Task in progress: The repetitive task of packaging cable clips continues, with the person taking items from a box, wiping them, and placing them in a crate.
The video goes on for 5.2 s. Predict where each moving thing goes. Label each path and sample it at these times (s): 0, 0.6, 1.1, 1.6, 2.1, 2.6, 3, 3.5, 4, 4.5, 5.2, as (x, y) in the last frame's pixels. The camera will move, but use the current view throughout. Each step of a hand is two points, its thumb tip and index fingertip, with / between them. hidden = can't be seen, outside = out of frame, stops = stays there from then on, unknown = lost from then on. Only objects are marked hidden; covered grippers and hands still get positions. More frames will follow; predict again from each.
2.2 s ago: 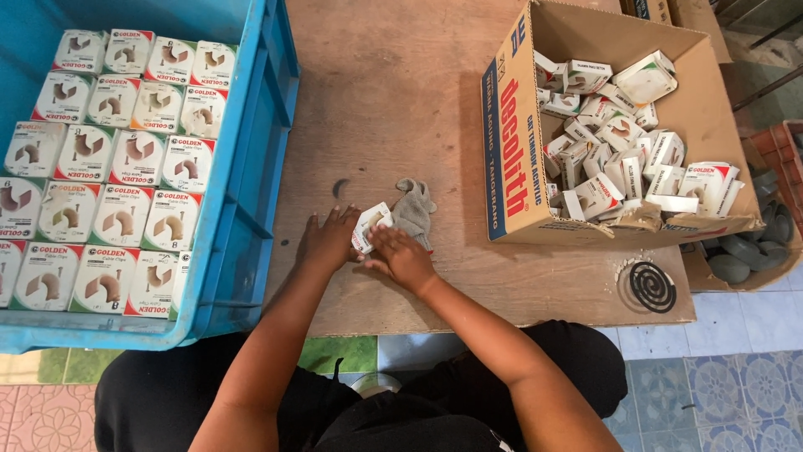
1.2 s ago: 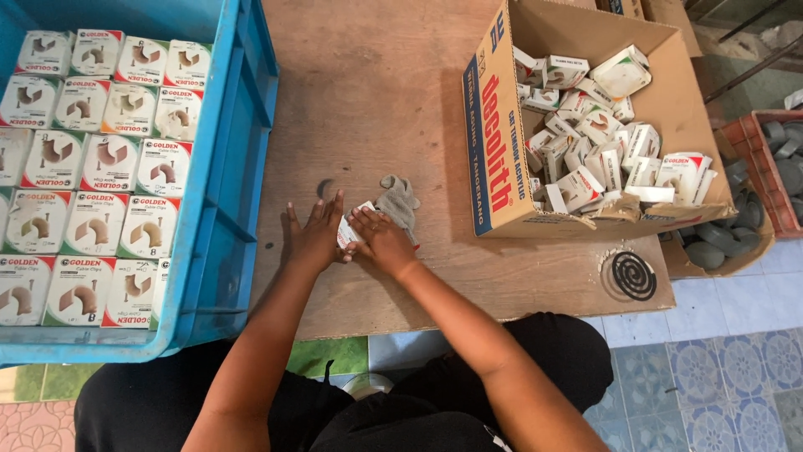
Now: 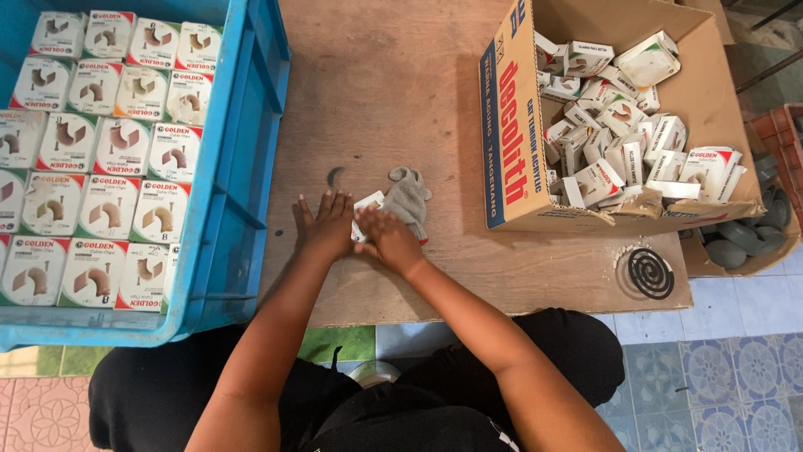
left hand: (357, 246)/(350, 194) (356, 248)/(348, 194) (356, 250)/(347, 195) (351, 246)/(347, 184) (358, 248)/(347, 188) (361, 248)/(351, 194) (357, 242)/(346, 197) (357, 236)/(352, 208) (345, 231)/(358, 206) (347, 221)/(368, 207) (375, 245)/(370, 210)
right hand: (352, 248)/(355, 215) (355, 233)/(362, 198) (350, 246)/(351, 217) (347, 265)/(346, 230) (367, 252)/(367, 224) (358, 240)/(361, 209) (363, 223)/(366, 195) (363, 232)/(362, 202) (367, 229)/(367, 202) (369, 235)/(372, 204) (373, 254)/(381, 218)

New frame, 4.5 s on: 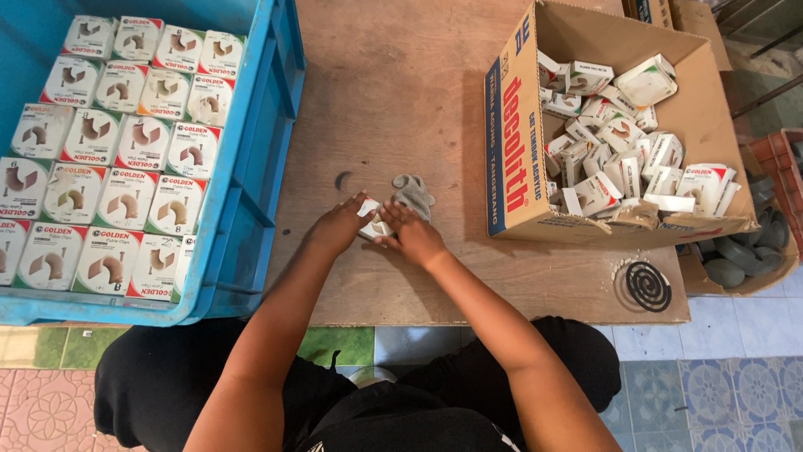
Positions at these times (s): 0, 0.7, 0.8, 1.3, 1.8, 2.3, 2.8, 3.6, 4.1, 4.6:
left hand: (355, 226)/(376, 213) (381, 249)/(377, 215) (386, 250)/(378, 214) (386, 255)/(383, 214) (364, 258)/(366, 200) (365, 261)/(356, 198) (359, 262)/(358, 197) (362, 258)/(360, 203) stops
right hand: (376, 240)/(380, 210) (379, 258)/(388, 224) (382, 256)/(388, 224) (380, 251)/(382, 223) (365, 258)/(375, 224) (357, 265)/(363, 229) (347, 261)/(355, 228) (358, 246)/(362, 219) (364, 243)/(369, 213) (361, 265)/(363, 233)

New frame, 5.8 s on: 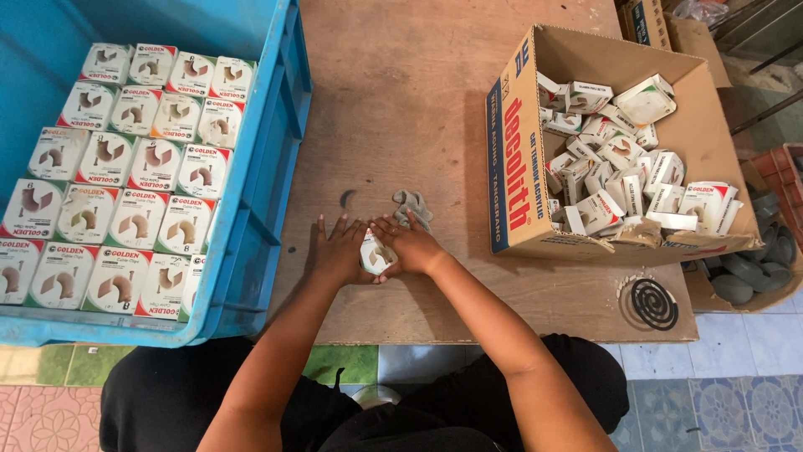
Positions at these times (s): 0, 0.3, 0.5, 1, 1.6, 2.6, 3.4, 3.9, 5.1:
small white Golden cable clip box: (378, 251) (375, 236) (376, 237) (389, 235) (371, 248) stops
left hand: (379, 280)/(367, 225) (366, 255)/(371, 206) (368, 255)/(373, 210) (374, 241)/(377, 232) (373, 279)/(377, 251) (371, 287)/(368, 220) (364, 282)/(366, 221) stops
right hand: (380, 283)/(372, 227) (377, 252)/(373, 215) (379, 255)/(374, 221) (391, 240)/(386, 220) (382, 283)/(380, 263) (378, 301)/(375, 257) (354, 298)/(360, 254) (350, 279)/(361, 242) (360, 286)/(375, 245)

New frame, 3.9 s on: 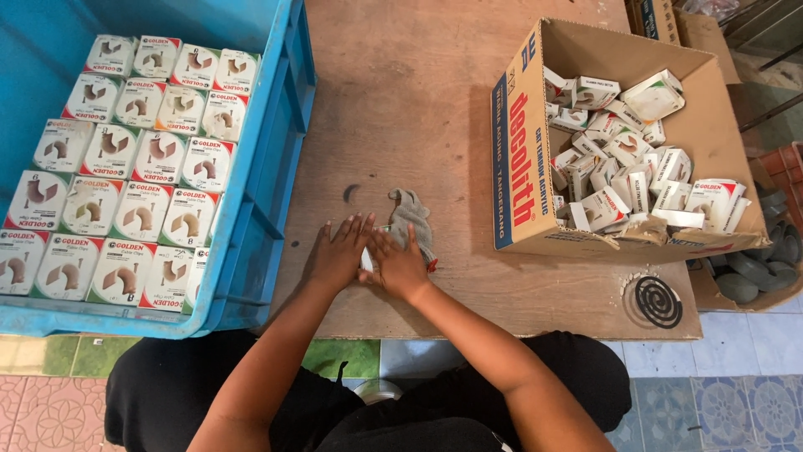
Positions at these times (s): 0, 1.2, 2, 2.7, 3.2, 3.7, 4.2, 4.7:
right hand: (356, 275)/(366, 239) (366, 282)/(380, 242) (382, 301)/(376, 265) (356, 279)/(363, 243) (360, 281)/(360, 252) (372, 265)/(377, 229) (368, 314)/(370, 268) (366, 297)/(361, 260)

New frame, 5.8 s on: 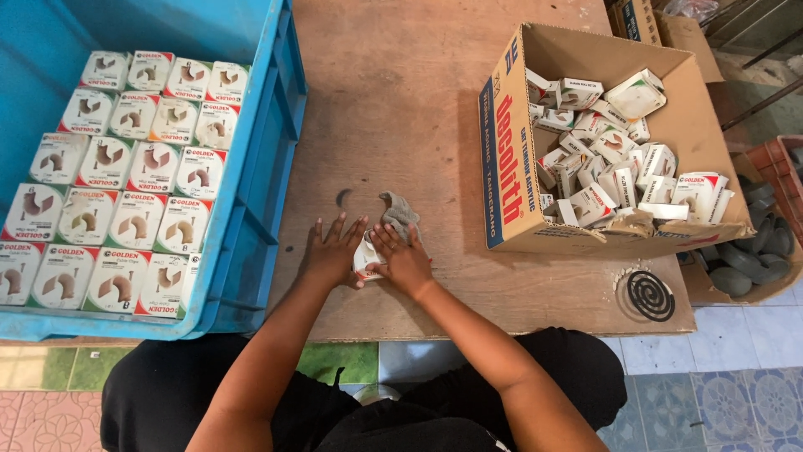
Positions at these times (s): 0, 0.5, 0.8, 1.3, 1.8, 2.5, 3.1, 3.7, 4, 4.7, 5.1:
left hand: (361, 288)/(365, 219) (362, 287)/(366, 219) (364, 286)/(362, 216) (362, 287)/(364, 218) (363, 287)/(366, 225) (366, 287)/(367, 226) (364, 285)/(362, 225) (369, 289)/(366, 227) stops
right hand: (365, 268)/(371, 234) (357, 291)/(358, 255) (360, 272)/(361, 242) (361, 281)/(364, 245) (368, 280)/(371, 243) (365, 294)/(364, 265) (353, 297)/(355, 258) (373, 242)/(379, 214) (373, 261)/(376, 228) (383, 292)/(372, 233) (387, 284)/(379, 234)

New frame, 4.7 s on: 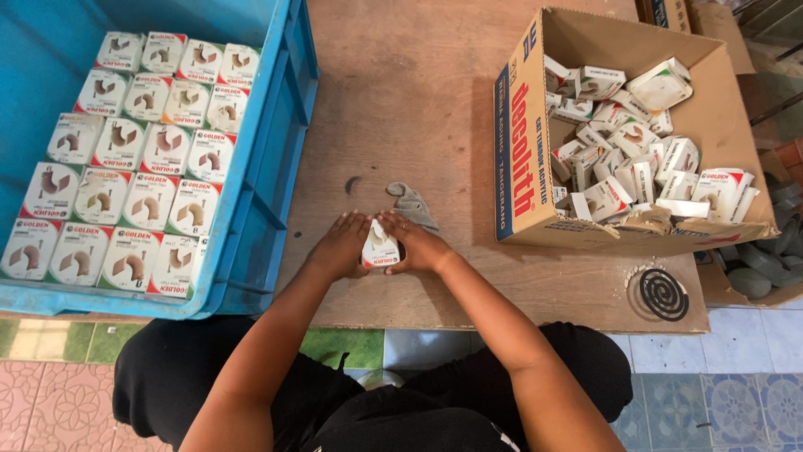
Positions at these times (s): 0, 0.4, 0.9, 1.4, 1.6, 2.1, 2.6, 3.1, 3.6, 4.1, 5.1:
small white Golden cable clip box: (380, 245) (384, 241) (399, 230) (394, 207) (377, 190) (288, 125) (162, 144) (177, 200) (190, 237) (193, 253) (177, 259)
left hand: (369, 272)/(370, 220) (370, 271)/(372, 218) (382, 263)/(381, 206) (374, 249)/(374, 181) (356, 235)/(356, 160) (258, 190)/(269, 83) (153, 200)/(143, 94) (156, 245)/(171, 166) (161, 263)/(183, 199) (164, 251)/(183, 214) (148, 272)/(182, 214)
right hand: (388, 278)/(378, 219) (392, 270)/(385, 220) (411, 263)/(403, 209) (406, 250)/(404, 183) (394, 236)/(387, 163) (304, 177)/(293, 86) (187, 197)/(153, 98) (201, 242)/(183, 164) (213, 272)/(219, 211) (219, 256)/(221, 238) (198, 275)/(234, 247)

